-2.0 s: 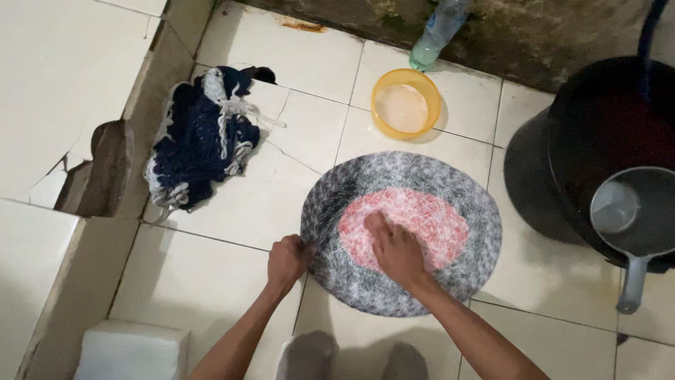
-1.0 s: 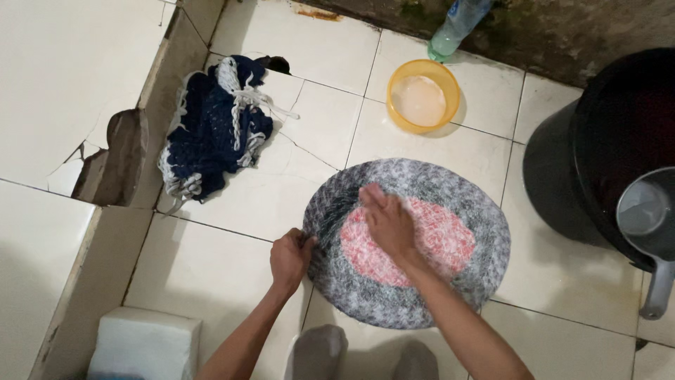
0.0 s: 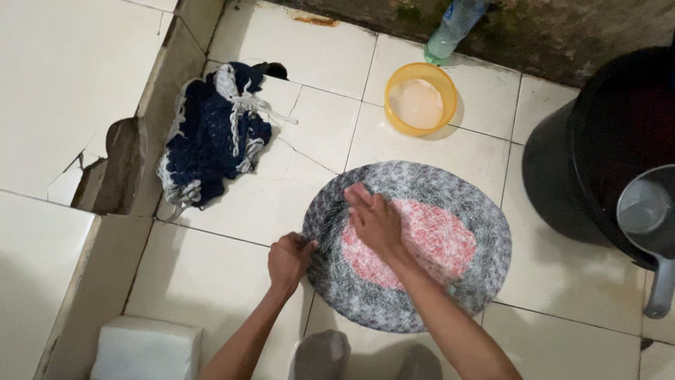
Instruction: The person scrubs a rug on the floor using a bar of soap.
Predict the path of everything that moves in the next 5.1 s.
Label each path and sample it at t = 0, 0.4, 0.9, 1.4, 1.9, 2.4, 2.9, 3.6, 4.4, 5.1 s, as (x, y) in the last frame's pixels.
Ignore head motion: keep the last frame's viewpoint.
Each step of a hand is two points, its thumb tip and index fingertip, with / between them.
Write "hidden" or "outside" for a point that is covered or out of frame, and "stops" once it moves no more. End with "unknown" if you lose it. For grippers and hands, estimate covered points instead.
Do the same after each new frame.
pink bar of soap: (358, 195) (364, 193) (372, 180) (365, 177) (361, 178) (353, 178) (335, 191) (309, 227) (331, 206) (319, 247)
left hand: (316, 244)/(303, 246) (316, 244)/(302, 247) (315, 246)/(300, 248) (311, 248)/(297, 235) (311, 250)/(296, 247) (316, 247)/(296, 255) (306, 250)/(297, 258) (309, 249)/(291, 259) (316, 262)/(294, 266) (314, 266)/(291, 266)
right hand: (352, 212)/(345, 191) (360, 216)/(347, 199) (362, 197)/(358, 178) (358, 193)/(359, 190) (354, 194)/(350, 180) (346, 197)/(338, 185) (330, 209)/(322, 193) (309, 234)/(303, 222) (324, 227)/(319, 214) (319, 247)/(311, 236)

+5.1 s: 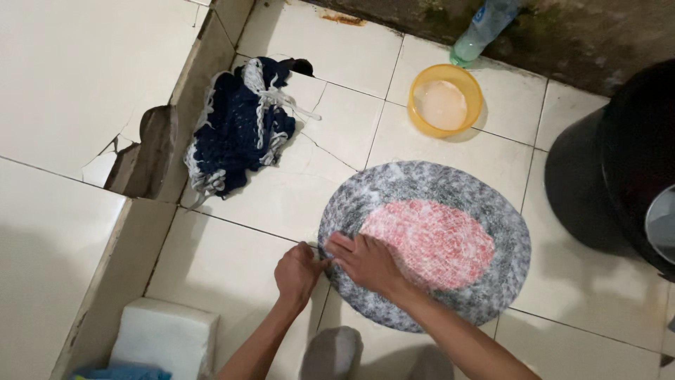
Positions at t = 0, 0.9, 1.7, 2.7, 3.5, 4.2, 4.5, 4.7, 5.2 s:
pink bar of soap: (339, 244) (358, 180) (328, 239) (368, 211) (410, 174) (378, 210) (428, 184) (389, 196) (398, 193)
left hand: (333, 262)/(310, 260) (335, 263)/(309, 264) (328, 262)/(310, 261) (341, 246)/(351, 215) (342, 228)/(349, 212) (350, 236)/(351, 223) (355, 225)/(369, 203) (357, 228)/(370, 201) (352, 220)/(370, 200)
right hand: (339, 243)/(332, 232) (354, 186)/(351, 179) (318, 252)/(314, 237) (369, 209)/(367, 199) (399, 187)/(399, 171) (380, 218)/(375, 202) (418, 199)/(417, 182) (393, 204)/(391, 196) (402, 199)/(400, 185)

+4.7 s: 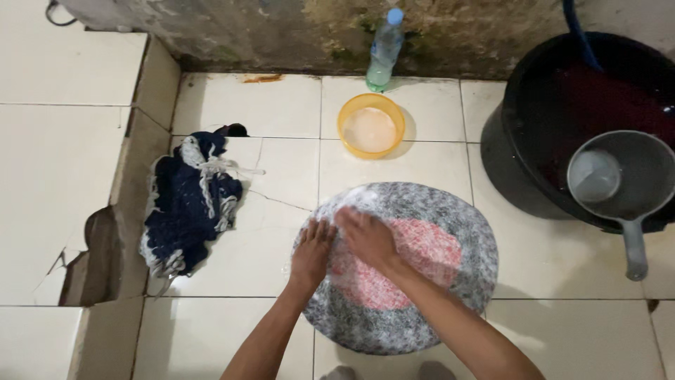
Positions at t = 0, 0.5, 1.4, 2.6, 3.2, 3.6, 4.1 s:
pink bar of soap: (346, 216) (352, 211) (377, 181) (343, 262) (338, 275) (322, 299) (327, 309)
left hand: (326, 255)/(331, 225) (319, 249)/(331, 225) (322, 247)/(333, 221) (314, 275)/(318, 233) (301, 274)/(309, 256) stops
right hand: (352, 223)/(348, 215) (357, 216)/(352, 203) (371, 189)/(369, 175) (343, 274)/(334, 258) (342, 292)/(327, 276) (323, 313)/(311, 297) (331, 322)/(322, 305)

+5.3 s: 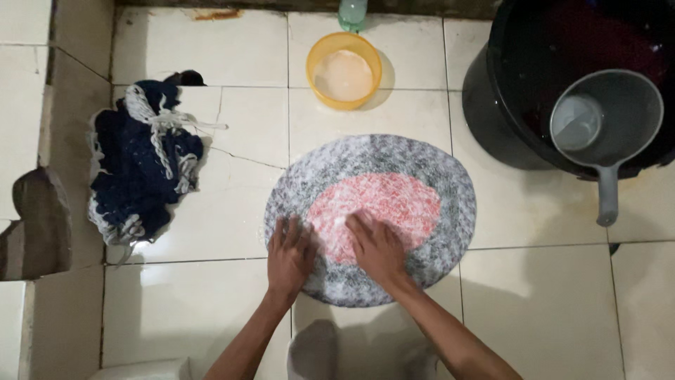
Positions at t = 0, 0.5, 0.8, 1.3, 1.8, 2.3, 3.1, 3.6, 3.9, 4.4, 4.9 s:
pink bar of soap: (359, 222) (368, 208) (379, 212) (390, 194) (390, 182) (388, 171) (386, 176) (386, 161) (369, 158) (392, 187) (392, 204)
left hand: (314, 244)/(309, 225) (317, 237)/(328, 228) (318, 239)/(330, 228) (326, 235)/(337, 223) (337, 216)/(347, 190) (333, 211)/(348, 186) (337, 219)/(350, 185) (336, 221)/(351, 189) (336, 220)/(349, 187) (341, 216)/(347, 199) (346, 243)/(341, 209)
right hand: (353, 237)/(349, 219) (362, 224)/(358, 204) (376, 229)/(371, 211) (382, 209)/(380, 189) (383, 195)/(381, 176) (382, 187)/(380, 170) (384, 192)/(373, 175) (380, 170)/(374, 163) (367, 175)/(358, 154) (387, 202)/(383, 188) (391, 218)/(381, 209)

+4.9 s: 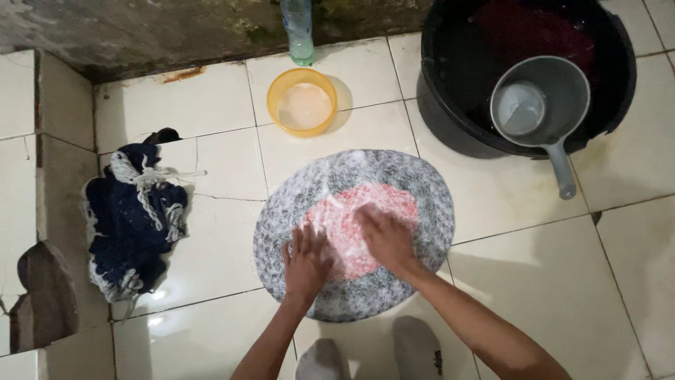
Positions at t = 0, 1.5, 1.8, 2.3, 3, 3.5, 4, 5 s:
pink bar of soap: (368, 215) (368, 257) (367, 235) (375, 234) (384, 254) (390, 251) (396, 249) (405, 238)
left hand: (332, 259)/(322, 228) (329, 270)/(322, 222) (330, 267)/(322, 222) (328, 268)/(321, 229) (334, 263)/(349, 257) (334, 265)/(348, 259) (357, 278)/(353, 246) (360, 275)/(357, 270)
right hand: (369, 228)/(360, 222) (369, 275)/(356, 256) (364, 254)/(355, 237) (374, 250)/(366, 237) (381, 269)/(370, 253) (387, 267)/(379, 247) (392, 265)/(384, 247) (402, 255)/(396, 233)

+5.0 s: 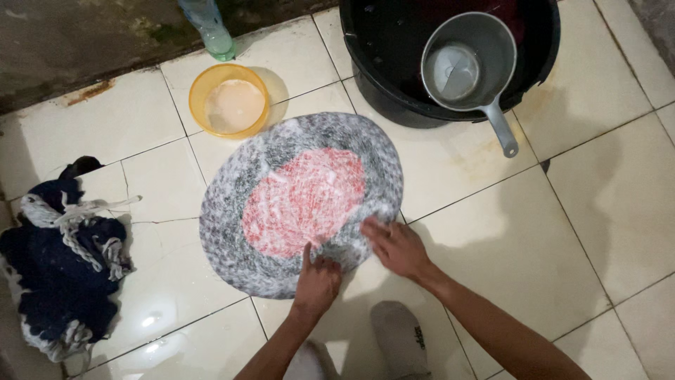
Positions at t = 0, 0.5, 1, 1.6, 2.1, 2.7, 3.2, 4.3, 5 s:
pink bar of soap: (372, 227) (358, 240) (348, 229) (351, 240) (358, 225) (350, 238) (350, 227) (344, 224) (364, 185)
left hand: (335, 272)/(331, 267) (327, 282)/(322, 272) (323, 285)/(323, 274) (326, 284)/(324, 275) (325, 286)/(323, 278) (327, 286)/(324, 279) (322, 289)/(322, 283) (320, 297)/(321, 282) (313, 257)/(306, 221)
right hand: (372, 245)/(362, 225) (359, 258)/(348, 242) (346, 241)/(335, 230) (355, 258)/(342, 241) (357, 239)/(348, 225) (352, 258)/(338, 243) (351, 244)/(339, 232) (346, 246)/(331, 230) (361, 201)/(357, 179)

